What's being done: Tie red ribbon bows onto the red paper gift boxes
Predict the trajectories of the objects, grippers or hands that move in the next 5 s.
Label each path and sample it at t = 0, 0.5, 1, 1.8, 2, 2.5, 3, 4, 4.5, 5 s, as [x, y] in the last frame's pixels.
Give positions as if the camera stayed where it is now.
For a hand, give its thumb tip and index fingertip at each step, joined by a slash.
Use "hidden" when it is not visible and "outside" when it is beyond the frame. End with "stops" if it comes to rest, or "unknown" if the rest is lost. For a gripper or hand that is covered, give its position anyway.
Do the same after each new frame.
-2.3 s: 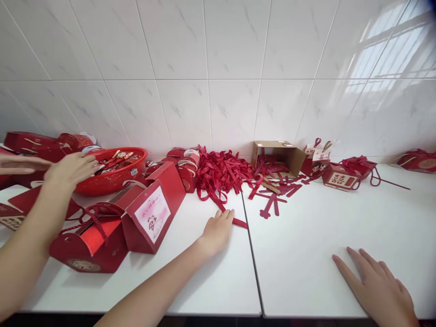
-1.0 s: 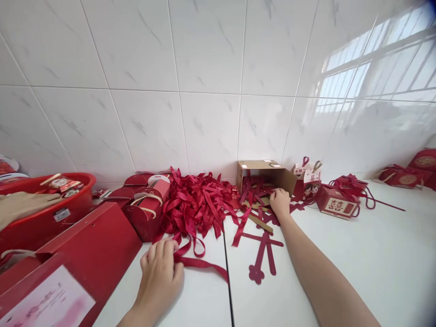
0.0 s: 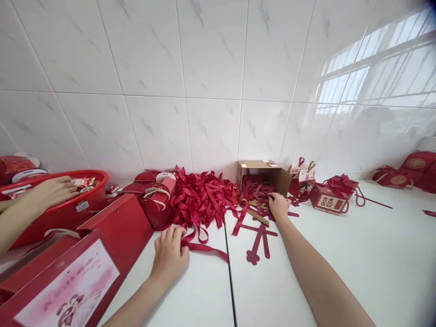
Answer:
plain red paper gift box: [124, 233] [124, 233] [124, 233] [124, 233] [124, 233] [124, 233] [124, 233] [124, 233] [127, 231] [176, 239]
dark red handle strap: hidden hidden [220, 180] [205, 200] [193, 237] outside outside [203, 289] [248, 317] hidden
left hand: [180, 245]/[186, 236] [178, 249]/[183, 244] [184, 185]/[187, 212] [167, 201]/[168, 223] [171, 258]/[167, 270] outside unknown
right hand: [266, 195]/[270, 192] [274, 190]/[276, 189] [256, 182]/[253, 176] [259, 213]/[238, 205] [238, 251]/[207, 244] outside unknown

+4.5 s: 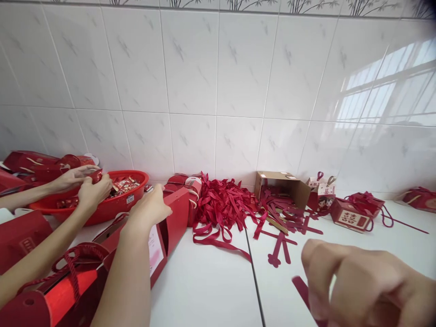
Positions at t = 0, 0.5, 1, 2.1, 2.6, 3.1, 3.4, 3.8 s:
plain red paper gift box: [175, 218] hidden [267, 260] [264, 250] [279, 240] [278, 232] [290, 228] [276, 246]
dark red handle strap: [299, 248] [341, 263] [272, 260] [272, 243] [286, 253] [272, 235] [240, 225] [244, 224]
left hand: [171, 202]/[167, 195] [209, 183]/[189, 165] [242, 211]/[250, 212] [251, 219]/[258, 218] [278, 260]/[275, 251] [277, 235]/[267, 208] [239, 233]/[238, 237] [246, 218]/[236, 196]

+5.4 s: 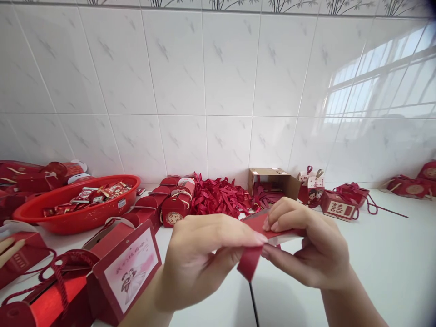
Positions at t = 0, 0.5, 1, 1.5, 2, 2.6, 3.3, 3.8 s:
plain red paper gift box: [264, 227] [263, 216] [264, 217] [260, 221] [262, 215] [260, 223] [239, 251] [234, 264]
dark red handle strap: [249, 261] [253, 280] [261, 297] [258, 294] [248, 265] [244, 228] [232, 219] [240, 210]
left hand: [248, 243]/[278, 248] [253, 256]/[266, 259] [262, 261]/[267, 274] [256, 269]/[268, 262] [247, 242]/[256, 231] [236, 223]/[242, 214] [236, 232]/[240, 203] [237, 214]/[241, 218]
right hand: [264, 245]/[275, 241] [272, 247]/[292, 254] [276, 256]/[296, 262] [270, 264]/[294, 268] [268, 250]/[291, 261] [250, 231]/[245, 221] [243, 224]/[242, 223] [237, 226]/[242, 229]

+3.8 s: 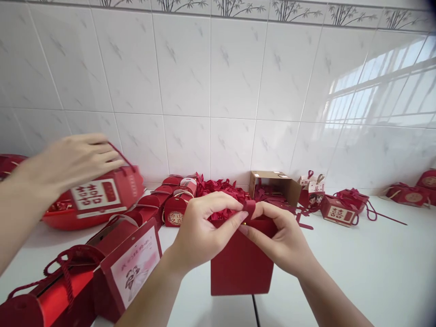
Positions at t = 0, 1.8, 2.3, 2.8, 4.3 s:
plain red paper gift box: [241, 262] [332, 217] stops
red gift box with pink wedding card: [133, 269] [133, 269] [134, 285] [195, 225] [222, 231]
dark red handle strap: [249, 210] [344, 197] stops
right hand: [244, 225]/[249, 228] [146, 244]/[161, 202] [156, 257]/[163, 248] [210, 196]/[213, 196] [259, 184]/[261, 198]

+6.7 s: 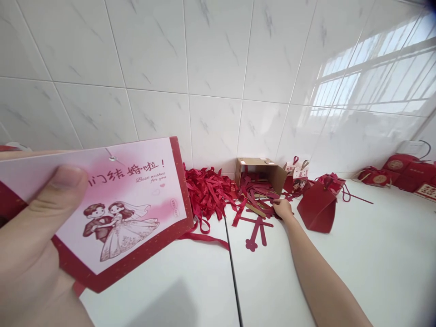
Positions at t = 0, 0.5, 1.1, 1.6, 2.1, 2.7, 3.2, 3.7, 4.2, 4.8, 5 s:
red gift box with pink wedding card: hidden [181, 248] [234, 292] [230, 298] [217, 288] [244, 306] [246, 313] [240, 308] [238, 301] [238, 297] [239, 306]
dark red handle strap: [272, 203] [272, 163] [249, 229] [245, 221] [242, 228] [265, 261] [271, 261] [262, 255] [258, 244] [248, 228] [251, 247]
right hand: [271, 197]/[272, 196] [274, 165]/[271, 161] [256, 218]/[250, 208] [247, 226]/[239, 213] [255, 221]/[261, 217] [271, 235]/[282, 227] [274, 238]/[270, 204] [265, 233]/[266, 221] [257, 224]/[267, 211] [258, 216]/[265, 216] [262, 234]/[269, 237]

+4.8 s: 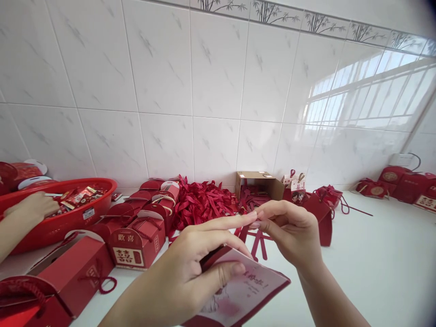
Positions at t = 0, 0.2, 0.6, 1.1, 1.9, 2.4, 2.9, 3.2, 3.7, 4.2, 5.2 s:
red gift box with pink wedding card: [237, 291] [238, 296] [244, 311] [245, 310] [202, 230] [236, 235] [237, 237] [238, 238] [257, 242] [245, 228] [242, 231]
dark red handle strap: [245, 233] [247, 248] [256, 268] [255, 262] [276, 274] [235, 253] [235, 248] [235, 245] [242, 269] [223, 234] [195, 235]
left hand: [244, 266]/[252, 265] [237, 275]/[247, 280] [242, 302]/[255, 308] [240, 301]/[256, 310] [203, 203]/[204, 196] [232, 226]/[242, 219] [236, 227]/[245, 219] [236, 226]/[244, 216] [241, 255]/[260, 250] [222, 233]/[209, 225] [176, 232]/[174, 205]
right hand: [254, 223]/[258, 222] [256, 237]/[261, 238] [261, 275]/[267, 273] [263, 261]/[266, 264] [295, 244]/[304, 245] [253, 229]/[258, 238] [254, 225]/[256, 233] [256, 222]/[256, 231] [261, 249]/[271, 227] [250, 234]/[264, 232] [243, 249]/[259, 247]

